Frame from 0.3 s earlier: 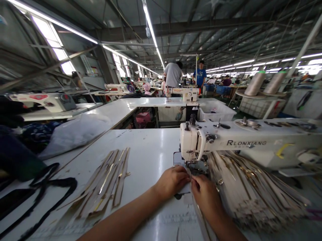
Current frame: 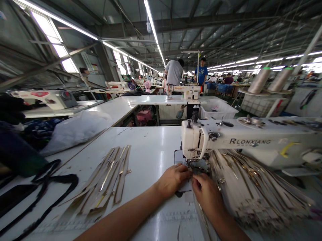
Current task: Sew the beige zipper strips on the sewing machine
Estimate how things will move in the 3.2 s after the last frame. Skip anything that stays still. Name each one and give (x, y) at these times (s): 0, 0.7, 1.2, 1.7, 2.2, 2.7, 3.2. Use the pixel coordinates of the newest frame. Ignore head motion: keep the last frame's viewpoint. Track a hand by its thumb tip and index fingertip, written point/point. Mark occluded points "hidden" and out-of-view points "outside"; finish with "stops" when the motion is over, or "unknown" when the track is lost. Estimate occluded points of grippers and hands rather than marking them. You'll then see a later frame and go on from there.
right hand: (195, 179)/(191, 178) (195, 181)/(190, 177) (195, 178)/(190, 174) (194, 177)/(190, 174) (195, 177)/(190, 176) (200, 193)/(193, 187) (201, 195)/(191, 190)

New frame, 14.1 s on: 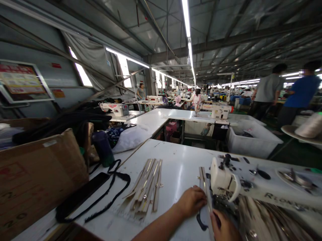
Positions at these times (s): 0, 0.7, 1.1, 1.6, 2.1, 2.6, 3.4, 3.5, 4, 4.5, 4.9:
beige zipper strip: (209, 203) (210, 201) (209, 200) (209, 199) (210, 195) (214, 195) (215, 198) (215, 197) (214, 198) (216, 201) (216, 201)
left hand: (207, 203)/(209, 204) (208, 203)/(214, 203) (210, 205)/(212, 203) (210, 206)/(214, 204) (211, 197)/(211, 195) (213, 196)/(211, 196) (212, 197)/(212, 196) (213, 198)/(212, 196) (212, 197)/(213, 196) (216, 220)/(221, 216) (217, 220)/(220, 221)

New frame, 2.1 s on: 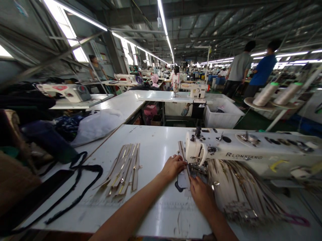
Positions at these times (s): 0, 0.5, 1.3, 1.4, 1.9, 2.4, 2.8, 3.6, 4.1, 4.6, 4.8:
left hand: (186, 168)/(187, 165) (188, 166)/(187, 166) (188, 167)/(188, 166) (188, 168)/(188, 166) (188, 167)/(188, 166) (190, 183)/(194, 179) (191, 183)/(193, 183) (190, 184)/(193, 183) (189, 180)/(192, 179) (188, 179)/(191, 169) (188, 179)/(190, 166)
right hand: (194, 184)/(190, 177) (194, 182)/(190, 176) (195, 184)/(191, 179) (195, 184)/(191, 179) (195, 184)/(191, 179) (196, 187)/(191, 183) (196, 191)/(192, 188) (195, 191)/(191, 190) (194, 183)/(191, 183) (193, 180)/(191, 172) (193, 180)/(191, 172)

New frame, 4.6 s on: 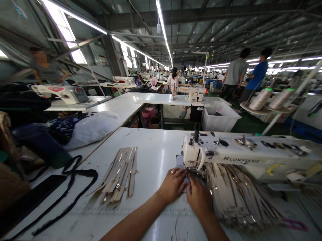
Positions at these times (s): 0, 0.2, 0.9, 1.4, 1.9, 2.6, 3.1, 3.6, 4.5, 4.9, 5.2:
beige zipper strip: (187, 167) (186, 167) (182, 149) (175, 156) (179, 167) (188, 191) (191, 208) stops
left hand: (186, 184)/(189, 173) (186, 183)/(189, 170) (185, 184)/(187, 169) (176, 180)/(179, 168) unknown
right hand: (191, 184)/(189, 176) (191, 184)/(189, 176) (189, 186)/(185, 180) (190, 185)/(185, 177) (190, 185)/(184, 179) (192, 183)/(188, 176) (192, 184)/(188, 182) (193, 185)/(189, 182) (193, 185)/(189, 182) (192, 185)/(189, 181) (192, 184)/(189, 178)

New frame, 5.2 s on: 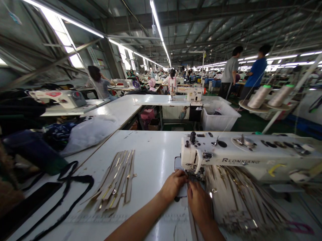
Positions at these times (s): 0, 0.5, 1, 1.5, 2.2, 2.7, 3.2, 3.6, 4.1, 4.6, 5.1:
beige zipper strip: (191, 214) (191, 213) (191, 214) (192, 217) (191, 217) (188, 212) (186, 202) (184, 199) (168, 190) (114, 179) (114, 178)
left hand: (188, 180)/(191, 180) (187, 182)/(190, 180) (188, 181)/(190, 177) (189, 184)/(193, 182) (186, 185)/(190, 185) (185, 184)/(189, 184) (185, 182)/(189, 181) (185, 184)/(187, 183) (166, 186)/(170, 187) (119, 163)/(122, 163) (166, 178)/(164, 184)
right hand: (192, 187)/(188, 181) (192, 186)/(188, 180) (191, 185)/(188, 182) (194, 198)/(190, 191) (196, 197)/(189, 190) (191, 185)/(187, 180) (191, 187)/(187, 179) (190, 187)/(185, 180) (187, 191)/(180, 185) (186, 192)/(181, 188) (192, 192)/(187, 189)

